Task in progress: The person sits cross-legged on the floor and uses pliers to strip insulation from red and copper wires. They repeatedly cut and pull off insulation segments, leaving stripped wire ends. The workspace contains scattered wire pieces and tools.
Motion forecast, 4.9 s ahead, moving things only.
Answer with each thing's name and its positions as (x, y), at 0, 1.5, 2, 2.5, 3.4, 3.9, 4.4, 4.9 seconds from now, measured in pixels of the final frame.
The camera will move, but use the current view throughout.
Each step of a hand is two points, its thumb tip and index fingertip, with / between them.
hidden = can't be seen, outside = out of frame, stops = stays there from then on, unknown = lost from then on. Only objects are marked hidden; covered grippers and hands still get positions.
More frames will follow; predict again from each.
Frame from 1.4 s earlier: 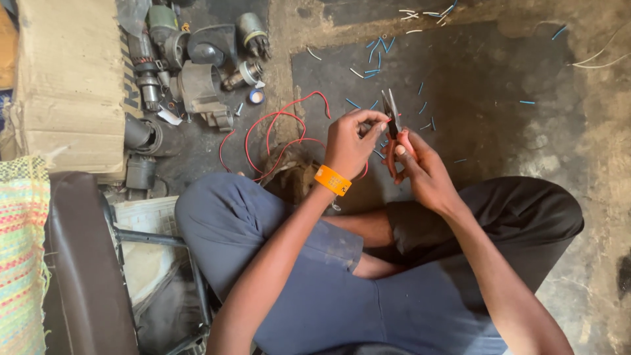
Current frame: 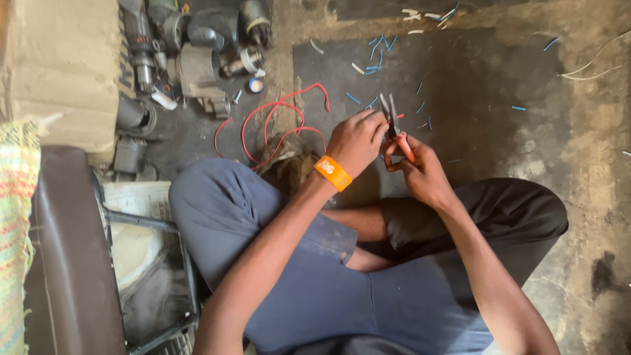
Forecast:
red-handled pliers: (395, 133) (391, 136) (394, 136) (393, 137) (397, 130) (430, 129) (401, 148) (412, 137)
red insulated copper wire: (315, 131) (312, 131) (315, 132) (319, 128) (325, 123) (339, 139) (347, 125) (348, 131)
left hand: (385, 124)/(381, 124) (381, 124)/(376, 128) (382, 126)/(378, 126) (383, 129)/(378, 128) (386, 124)/(385, 119) (405, 132)/(406, 143) (397, 118)/(399, 109) (405, 138)/(399, 125)
right hand: (399, 153)/(387, 151) (393, 153)/(386, 147) (397, 160)/(391, 160) (394, 154)/(394, 163) (399, 153)/(392, 156) (431, 137)/(421, 154) (399, 154)/(394, 161) (415, 140)/(404, 160)

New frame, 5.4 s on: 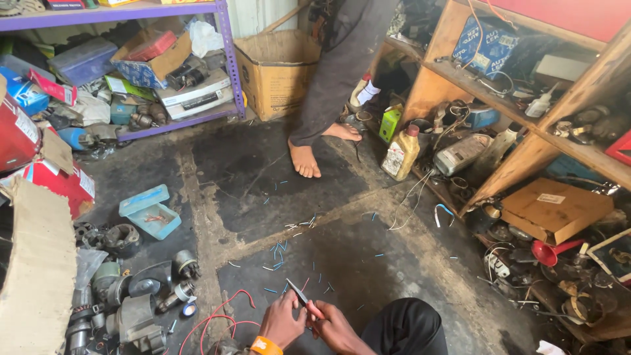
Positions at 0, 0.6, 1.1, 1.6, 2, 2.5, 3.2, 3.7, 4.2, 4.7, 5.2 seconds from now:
red-handled pliers: (307, 304) (311, 305) (300, 294) (303, 297) (305, 297) (299, 298) (316, 281) (304, 290) (302, 299) (310, 294) (303, 294)
red insulated copper wire: (252, 323) (252, 317) (248, 321) (247, 325) (244, 323) (241, 326) (271, 287) (251, 293) (246, 296) (254, 291) (254, 289)
left hand: (304, 309)/(294, 302) (299, 298)/(289, 306) (297, 294)/(281, 307) (298, 297)/(278, 316) (293, 293)/(274, 317) (277, 286)/(278, 308) (271, 292)/(281, 295) (290, 296)/(276, 275) (279, 268)/(286, 262) (307, 289)/(294, 277) (299, 294)/(288, 297)
right hand: (308, 305)/(307, 322) (306, 312)/(309, 319) (304, 300)/(302, 312) (302, 303)/(301, 313) (309, 311)/(303, 311) (309, 316)/(300, 314) (322, 298)/(313, 296) (315, 305)/(312, 304) (306, 304)/(303, 311) (313, 310)/(308, 306) (307, 299)/(305, 309)

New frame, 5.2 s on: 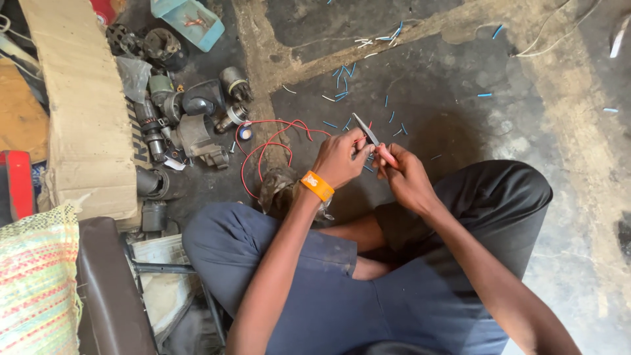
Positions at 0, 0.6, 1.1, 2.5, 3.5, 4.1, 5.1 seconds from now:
red-handled pliers: (378, 146) (379, 147) (413, 137) (376, 155) (383, 146) (375, 148) (376, 150)
red insulated copper wire: (317, 131) (320, 135) (315, 134) (298, 126) (304, 141) (308, 147) (317, 136)
left hand: (372, 146)/(358, 147) (373, 146)/(362, 150) (368, 141)/(344, 154) (347, 134)/(345, 132) (359, 138)/(352, 127) (362, 138)/(360, 140) (366, 146)/(359, 147)
right hand: (381, 154)/(376, 163) (381, 152)/(375, 162) (413, 144)/(401, 138) (376, 160)/(375, 174) (390, 160)/(386, 162) (381, 163)/(377, 162) (378, 157)/(379, 165)

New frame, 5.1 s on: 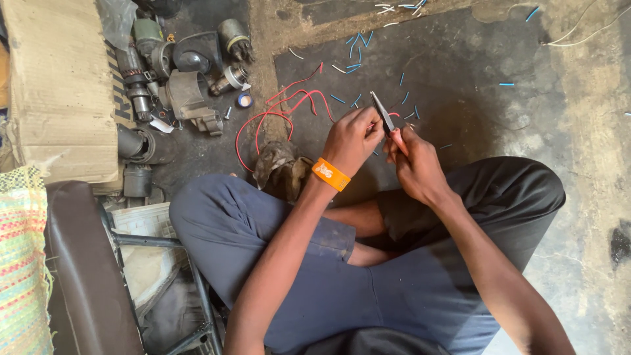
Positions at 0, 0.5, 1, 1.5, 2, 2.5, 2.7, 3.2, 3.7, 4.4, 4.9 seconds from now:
red-handled pliers: (391, 129) (390, 129) (390, 128) (400, 122) (373, 137) (378, 122) (380, 121) (387, 130) (392, 127) (400, 127) (436, 125)
red insulated copper wire: (327, 106) (328, 109) (327, 112) (325, 116) (319, 112) (344, 105) (341, 107) (345, 99) (367, 84) (391, 82) (361, 117)
left hand: (381, 124)/(373, 124) (379, 121)/(375, 121) (376, 120)/(373, 121) (381, 125)/(382, 130) (363, 98)/(367, 85) (372, 106)/(370, 70) (376, 110)/(367, 78) (379, 122)/(374, 116) (387, 129)/(374, 132) (391, 125)/(364, 140) (346, 123)/(326, 132)
right hand: (393, 138)/(392, 146) (392, 144)/(390, 145) (396, 150)/(390, 145) (401, 141)/(398, 146) (373, 146)/(368, 150) (380, 151)/(378, 142) (382, 149)/(377, 140) (388, 142)/(387, 148) (394, 136)/(388, 151) (401, 152)/(394, 140) (446, 118)/(430, 124)

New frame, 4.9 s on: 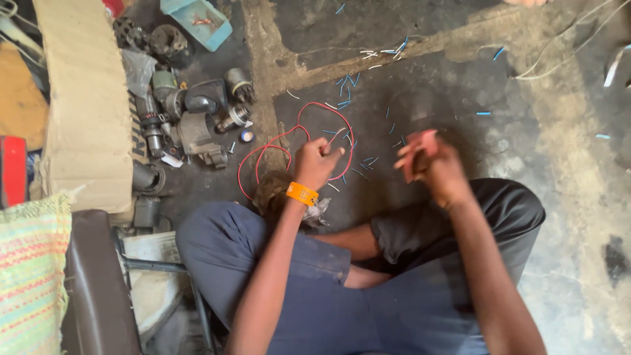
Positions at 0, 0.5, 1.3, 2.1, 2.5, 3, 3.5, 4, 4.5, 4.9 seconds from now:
red-handled pliers: (418, 146) (368, 162) (371, 159) (374, 153) (375, 153) (369, 160) (375, 156) (383, 161) (386, 164) (390, 172)
red insulated copper wire: (352, 143) (348, 131) (353, 139) (349, 154) (350, 156) (345, 161) (353, 156) (351, 145) (350, 146) (354, 151)
left hand: (339, 149)/(321, 158) (342, 145)/(341, 152) (345, 140)/(346, 139) (346, 139)/(348, 132) (346, 140)/(348, 133) (347, 140)/(346, 141) (351, 147)/(350, 140) (354, 157)/(352, 141) (356, 161)/(352, 147) (356, 170)/(354, 158)
right hand: (425, 139)/(413, 145) (376, 173)/(374, 172) (380, 170)/(381, 169) (384, 163)/(381, 154) (383, 164)/(382, 155) (381, 179)/(374, 171) (389, 175)/(380, 165) (386, 162)/(389, 163) (390, 163)/(395, 170) (386, 164)/(399, 173)

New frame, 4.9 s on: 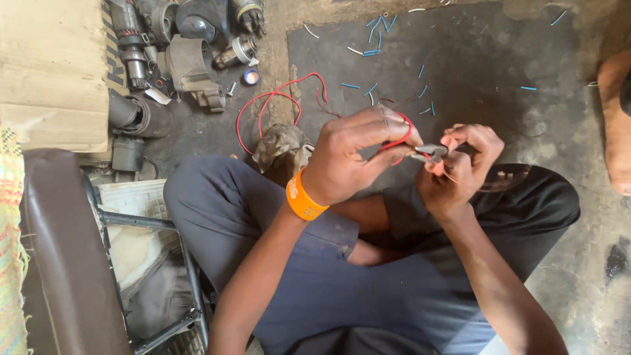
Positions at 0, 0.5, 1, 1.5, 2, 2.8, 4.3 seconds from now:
red-handled pliers: (434, 154) (436, 160) (437, 158) (435, 146) (393, 133) (429, 118) (418, 136)
red insulated copper wire: (409, 126) (407, 128) (408, 125) (408, 119) (369, 134) (387, 109) (413, 123)
left hand: (405, 151)/(410, 136) (407, 154)/(408, 135) (409, 150)/(409, 132) (401, 140)/(400, 123) (379, 117)/(375, 111) (378, 117)/(363, 80) (407, 124)/(404, 126)
right hand: (431, 143)/(445, 158) (430, 148)/(451, 164) (435, 146)/(451, 162) (433, 140)/(441, 148) (395, 160)/(391, 152) (420, 148)/(417, 140) (416, 159)/(410, 157)

